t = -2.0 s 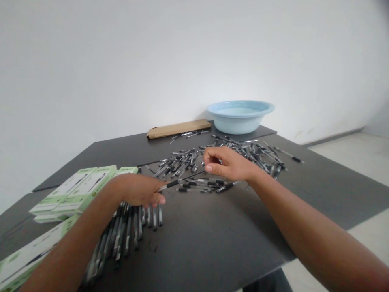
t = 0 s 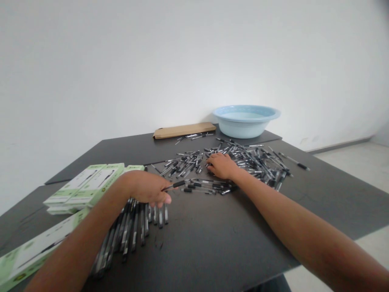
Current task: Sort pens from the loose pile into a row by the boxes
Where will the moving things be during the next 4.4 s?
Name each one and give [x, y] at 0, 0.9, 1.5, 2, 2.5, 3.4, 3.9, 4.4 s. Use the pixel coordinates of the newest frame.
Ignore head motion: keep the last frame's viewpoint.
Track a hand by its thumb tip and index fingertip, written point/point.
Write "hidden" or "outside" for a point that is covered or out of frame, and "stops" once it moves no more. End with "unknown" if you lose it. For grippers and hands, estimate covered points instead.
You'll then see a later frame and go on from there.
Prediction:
small metal pen tip: hidden hidden hidden [210, 158] [194, 174] [190, 179] stops
right hand: [208, 167]/[207, 165] [208, 169]/[207, 169] [208, 162]/[207, 162] [211, 152]/[211, 153] [195, 171]/[197, 169] [190, 180]/[191, 179] [192, 184]/[190, 181] [191, 184]/[190, 185]

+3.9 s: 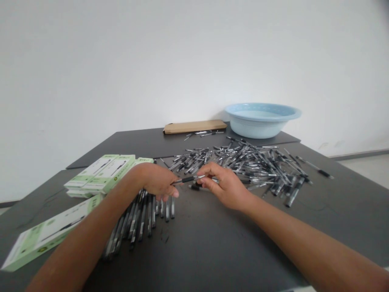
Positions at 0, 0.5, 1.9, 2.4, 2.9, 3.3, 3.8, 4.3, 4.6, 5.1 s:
clear pen with black grip: [184, 180] [185, 181] [186, 184] [187, 184] [186, 185] [186, 184] [187, 186] stops
left hand: [177, 195]/[170, 200] [178, 197]/[170, 202] [178, 198]/[172, 204] [179, 199]/[172, 206] stops
right hand: [202, 181]/[199, 178] [200, 181]/[199, 182] [211, 189]/[200, 183] [205, 188]/[201, 184] [199, 186]/[204, 188] [199, 184]/[200, 183] [196, 189]/[200, 184] [199, 189]/[201, 186] [199, 189]/[205, 191] [199, 188]/[206, 192]

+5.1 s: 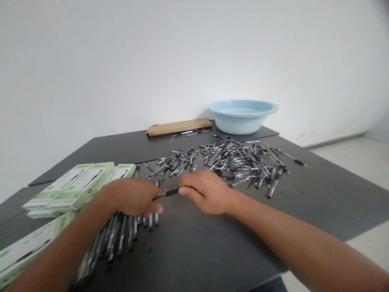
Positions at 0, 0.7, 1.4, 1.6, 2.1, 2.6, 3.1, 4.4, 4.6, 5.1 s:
clear pen with black grip: [169, 193] [169, 195] [171, 198] [171, 197] [170, 199] [170, 199] [164, 185] [170, 190] [169, 191] [167, 193]
clear pen cap with black clip: hidden hidden hidden hidden [223, 148] [211, 146] [196, 164] [188, 182] [186, 183] [185, 186]
left hand: [159, 209]/[153, 216] [159, 209]/[154, 216] [161, 213]/[161, 212] [162, 213]/[164, 208] [158, 216]/[155, 220] [161, 215]/[155, 219] [158, 201]/[151, 209] [164, 206]/[158, 210] [162, 207]/[163, 205] [158, 207]/[166, 195]
right hand: [180, 193]/[188, 196] [231, 135]/[229, 135] [225, 148]/[222, 148] [225, 149]/[222, 148] [224, 149]/[224, 149] [212, 148]/[208, 148] [198, 165]/[201, 162] [187, 186]/[188, 190] [186, 187]/[188, 192] [183, 191]/[186, 195]

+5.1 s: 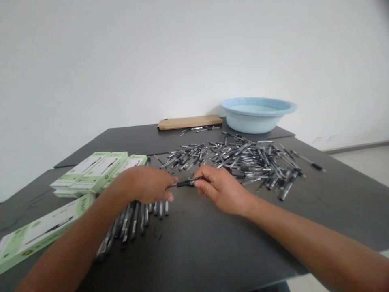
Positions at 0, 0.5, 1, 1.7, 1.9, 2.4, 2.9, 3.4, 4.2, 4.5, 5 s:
clear pen with black grip: [181, 184] [191, 190] [179, 205] [155, 214] [155, 215] [155, 215] hidden hidden hidden hidden hidden
clear pen with black grip: hidden hidden hidden hidden hidden [201, 186] [204, 190] [203, 199] stops
clear pen with black grip: hidden hidden hidden hidden hidden hidden hidden hidden [208, 167] [209, 164] [196, 188]
left hand: [170, 198]/[177, 186] [180, 202]/[181, 196] [171, 203]/[179, 178] [169, 205]/[181, 180] [170, 202]/[180, 179] [175, 205]/[182, 180] [182, 213]/[187, 188] [186, 217]/[191, 193] [185, 211]/[189, 190] [183, 204]/[185, 176] [195, 209]/[191, 193]
right hand: [196, 184]/[198, 188] [193, 199]/[188, 189] [193, 191]/[189, 189] [162, 205]/[160, 203] [188, 180]/[183, 178] [214, 177]/[216, 175] [215, 179]/[215, 176] [216, 174]/[216, 175] [215, 169]/[207, 164] [215, 165]/[214, 162] [198, 193]/[200, 187]

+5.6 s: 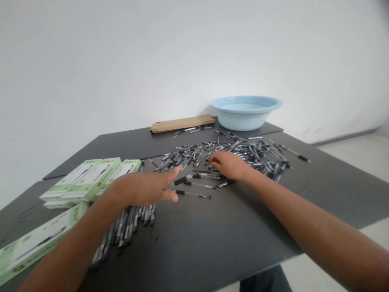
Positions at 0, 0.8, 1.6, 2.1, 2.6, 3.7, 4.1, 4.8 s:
clear pen with black grip: [176, 182] [181, 187] [183, 193] [176, 185] hidden [174, 182] stops
thin black ink refill: hidden hidden hidden [209, 146] [206, 160] [205, 160] [203, 174] [195, 172]
left hand: [176, 196]/[177, 167] [178, 204]/[182, 176] [179, 208]/[184, 182] [172, 199]/[177, 176] unknown
right hand: [213, 163]/[212, 164] [207, 168]/[208, 168] [209, 167]/[210, 165] [206, 151]/[205, 149] [204, 161]/[207, 159] [202, 163]/[206, 161] [194, 184]/[193, 176] [200, 172]/[202, 173]

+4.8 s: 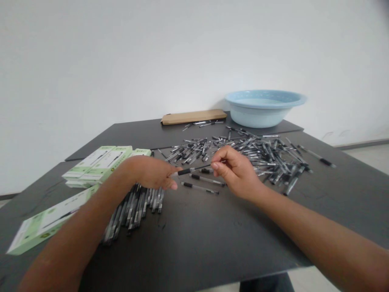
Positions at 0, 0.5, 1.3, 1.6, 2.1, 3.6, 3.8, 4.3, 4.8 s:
clear pen with black grip: [181, 173] [183, 176] [183, 180] [183, 180] [181, 180] [186, 185] [186, 186] [184, 178] [181, 171]
small metal pen tip: hidden hidden hidden hidden hidden hidden hidden [217, 150] [206, 163]
left hand: [176, 186]/[181, 172] [177, 190]/[183, 180] [175, 192]/[184, 181] [175, 193]/[183, 184] [176, 191]/[182, 178] [179, 197]/[185, 183] [178, 197]/[184, 185] [176, 188]/[173, 190] [176, 185]/[170, 190]
right hand: [212, 165]/[214, 167] [202, 176]/[195, 174] [199, 180]/[204, 183] [198, 181]/[204, 184] [234, 139]/[234, 139] [221, 151]/[222, 147] [222, 149]/[223, 147] [218, 150]/[216, 149] [207, 166]/[205, 162]

